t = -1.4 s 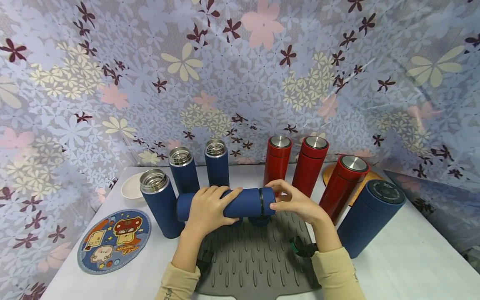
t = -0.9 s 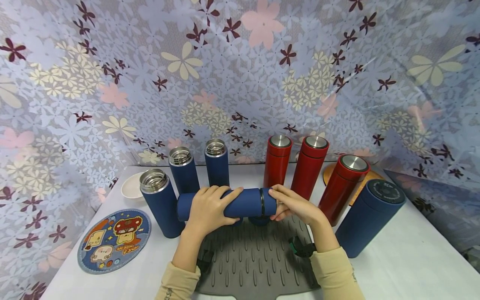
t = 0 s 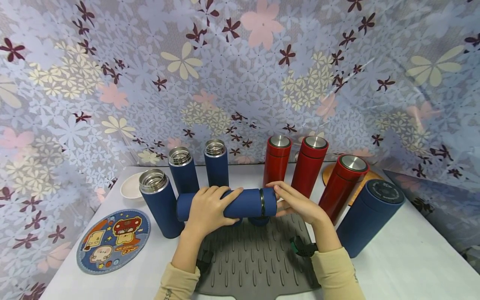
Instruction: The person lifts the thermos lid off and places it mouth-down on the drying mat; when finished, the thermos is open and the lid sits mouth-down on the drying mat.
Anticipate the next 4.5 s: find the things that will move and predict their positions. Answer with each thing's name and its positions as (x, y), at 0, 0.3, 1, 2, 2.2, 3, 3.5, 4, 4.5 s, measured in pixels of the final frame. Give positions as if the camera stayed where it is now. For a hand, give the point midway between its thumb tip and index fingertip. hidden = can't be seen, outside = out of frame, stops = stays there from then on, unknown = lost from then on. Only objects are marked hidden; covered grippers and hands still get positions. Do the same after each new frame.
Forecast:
blue thermos body: (221, 205) (220, 205) (219, 202) (218, 201) (219, 201) (234, 184) (234, 168) (244, 166) (247, 170)
blue lid with steel top: (270, 202) (270, 202) (268, 199) (268, 197) (269, 196) (279, 194) (281, 198) stops
left hand: (247, 203) (246, 203) (244, 200) (244, 199) (244, 199) (242, 184) (242, 165) (251, 163) (254, 169)
right hand: (275, 187) (275, 191) (273, 188) (270, 190) (272, 191) (281, 188) (280, 197) stops

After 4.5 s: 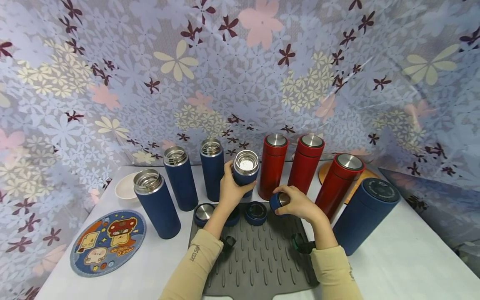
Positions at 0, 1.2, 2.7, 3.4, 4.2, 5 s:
blue lid with steel top: (279, 202) (278, 209) (280, 214) stops
glossy red thermos body: (271, 171) (271, 171) (271, 171) (272, 171) (273, 173) (275, 189)
red lid with steel top: (275, 143) (275, 143) (275, 143) (276, 143) (273, 145) (231, 175)
left hand: (252, 171) (249, 161) (225, 201) (220, 206) (220, 207) (221, 194)
right hand: (280, 202) (281, 208) (282, 180) (280, 161) (278, 164) (263, 183)

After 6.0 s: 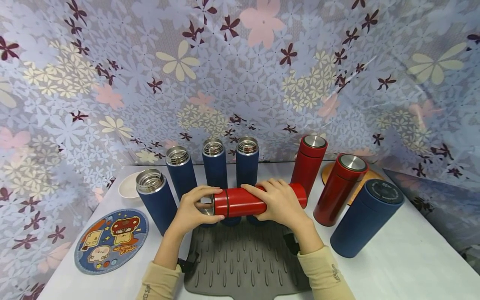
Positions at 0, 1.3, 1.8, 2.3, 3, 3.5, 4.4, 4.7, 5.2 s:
left hand: (228, 203) (227, 203) (226, 197) (228, 201) (226, 195) (228, 202) (228, 200) (227, 198) (225, 190)

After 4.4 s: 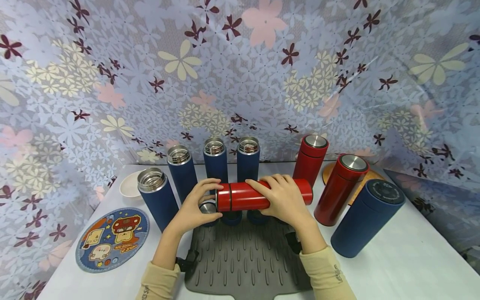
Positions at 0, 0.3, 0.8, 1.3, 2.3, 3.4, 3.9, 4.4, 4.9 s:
glossy red thermos body: (271, 194) (271, 195) (270, 195) (271, 194) (266, 193) (267, 192) (270, 186) (277, 178) (280, 173)
red lid with steel top: (223, 197) (222, 198) (221, 198) (221, 198) (215, 200) (216, 197) (209, 194) (212, 225) (210, 238)
left hand: (228, 200) (228, 198) (226, 190) (229, 199) (222, 189) (223, 190) (217, 188) (223, 224) (219, 240)
right hand: (258, 195) (257, 196) (257, 195) (258, 195) (254, 194) (255, 194) (262, 185) (273, 174) (279, 168)

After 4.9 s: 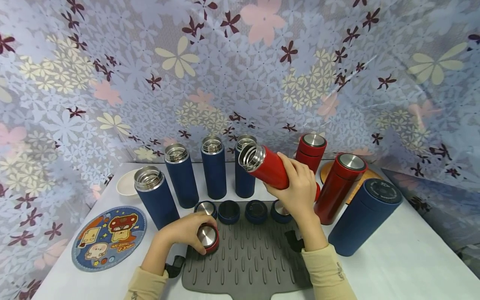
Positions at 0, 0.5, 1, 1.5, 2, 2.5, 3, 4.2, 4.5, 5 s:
glossy red thermos body: (278, 172) (278, 169) (288, 168) (278, 163) (271, 167) (274, 167) (274, 162) stops
matte red thermos with lid: (310, 156) (310, 156) (310, 156) (310, 156) (310, 156) (310, 156) (310, 156) (306, 166) (305, 165) (280, 159)
left hand: (217, 239) (216, 241) (218, 215) (217, 212) (217, 214) stops
right hand: (277, 167) (282, 165) (290, 162) (280, 159) (278, 162) (280, 160) (291, 157) (312, 163) (312, 161) (290, 159)

